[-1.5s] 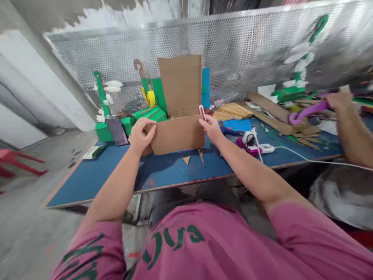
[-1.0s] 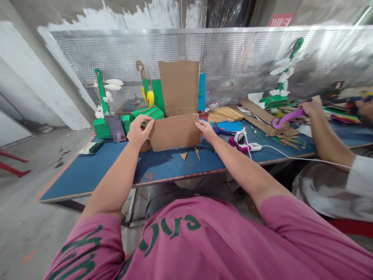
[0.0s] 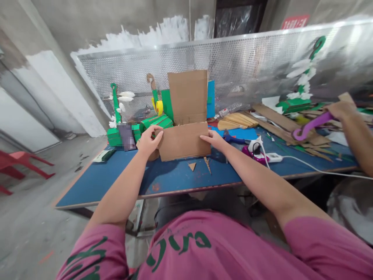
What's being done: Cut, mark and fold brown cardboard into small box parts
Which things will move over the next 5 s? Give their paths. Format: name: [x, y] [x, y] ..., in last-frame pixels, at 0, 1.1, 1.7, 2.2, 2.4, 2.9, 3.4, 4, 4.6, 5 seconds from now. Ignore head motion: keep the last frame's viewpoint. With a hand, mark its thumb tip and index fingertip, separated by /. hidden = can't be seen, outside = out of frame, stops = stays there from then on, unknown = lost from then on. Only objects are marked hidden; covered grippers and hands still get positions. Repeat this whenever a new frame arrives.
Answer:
right hand: [200, 137]/[198, 134] [200, 140]/[198, 134] [199, 146]/[198, 140] [201, 145]/[198, 140] stops

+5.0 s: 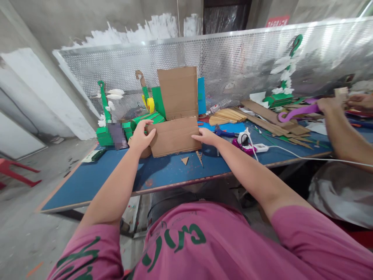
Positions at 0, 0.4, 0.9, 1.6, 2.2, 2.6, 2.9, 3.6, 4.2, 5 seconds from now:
brown cardboard sheet with printed drawing: [175, 136] [174, 137] [174, 137] [174, 137] [174, 137] [174, 137] [174, 136] [174, 127] [178, 129] [180, 121]
pink utility knife: hidden hidden hidden hidden hidden hidden hidden [203, 118] [206, 122] [211, 118]
left hand: [154, 130]/[153, 123] [155, 132]/[154, 124] [156, 133]/[155, 126] [155, 133]/[155, 125] [155, 133]/[155, 125] [155, 134]/[155, 125] [155, 134]/[155, 125] [154, 128]/[151, 120] [158, 131]/[157, 133] [157, 140]/[160, 122]
right hand: [191, 137]/[190, 134] [191, 137]/[189, 133] [192, 137]/[190, 134] [192, 137]/[190, 134] [192, 137]/[190, 134] [192, 137]/[190, 134] [192, 137]/[191, 135] [195, 125]/[199, 124] [199, 123]/[202, 125] [200, 124]/[205, 121]

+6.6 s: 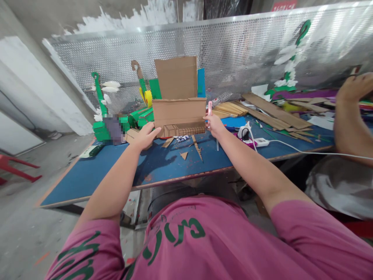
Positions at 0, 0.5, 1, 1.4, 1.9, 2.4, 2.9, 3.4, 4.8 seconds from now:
left hand: [160, 128]/[162, 127] [161, 129]/[163, 126] [163, 131]/[164, 124] [164, 131]/[165, 125] [164, 132]/[164, 125] [164, 132]/[164, 126] [163, 133]/[163, 126] [165, 134]/[166, 127] [167, 137]/[165, 126]

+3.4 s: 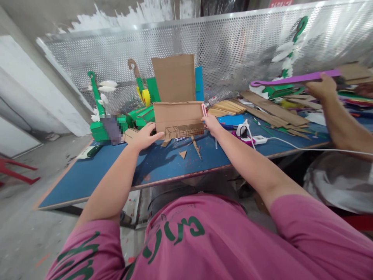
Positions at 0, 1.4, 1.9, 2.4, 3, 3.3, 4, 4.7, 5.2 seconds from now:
brown cardboard sheet with printed drawing: [179, 121] [179, 119] [175, 119] [174, 114] [167, 128] [164, 127] [174, 128] stops
pink utility knife: [205, 112] [203, 112] [203, 113] [202, 114] [206, 111] [205, 115] [211, 109] [212, 109] [208, 111]
left hand: [163, 133]/[164, 127] [165, 136]/[163, 125] [162, 134]/[157, 123] [154, 125]/[153, 117] [143, 117]/[145, 115] [140, 116]/[141, 115] [149, 120]/[146, 111] [155, 125]/[152, 117] [157, 128]/[155, 118]

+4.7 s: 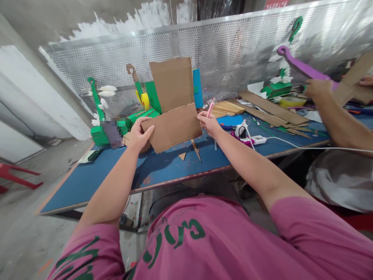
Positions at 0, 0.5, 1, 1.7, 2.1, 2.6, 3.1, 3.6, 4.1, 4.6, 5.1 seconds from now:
pink utility knife: [210, 110] [206, 112] [205, 113] [200, 113] [199, 111] [200, 109] [197, 110] [199, 109] [197, 110] [197, 111] [202, 106]
right hand: [196, 116]/[200, 118] [196, 119]/[199, 119] [194, 120]/[199, 119] [198, 121]/[202, 116] [199, 121]/[198, 114] [198, 117]/[197, 112] [198, 119]/[196, 114] [199, 118]/[198, 111] [197, 118]/[197, 113] [198, 119]/[197, 114] [199, 114]/[198, 108]

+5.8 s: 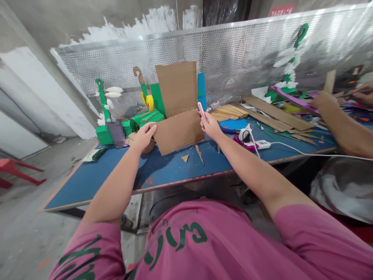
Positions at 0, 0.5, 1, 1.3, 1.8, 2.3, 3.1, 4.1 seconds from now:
brown cardboard sheet with printed drawing: [178, 131] [174, 115] [184, 114] [183, 112] [187, 117] [178, 121] [183, 120] [183, 133]
pink utility knife: [202, 110] [206, 113] [210, 116] [208, 117] [211, 114] [210, 115] [217, 113] [214, 114]
left hand: [157, 127]/[158, 126] [148, 121]/[149, 119] [159, 130]/[161, 128] [148, 131]/[142, 127] [148, 135]/[142, 130] [155, 127]/[157, 127] [165, 137]/[161, 141] [165, 138]/[164, 139]

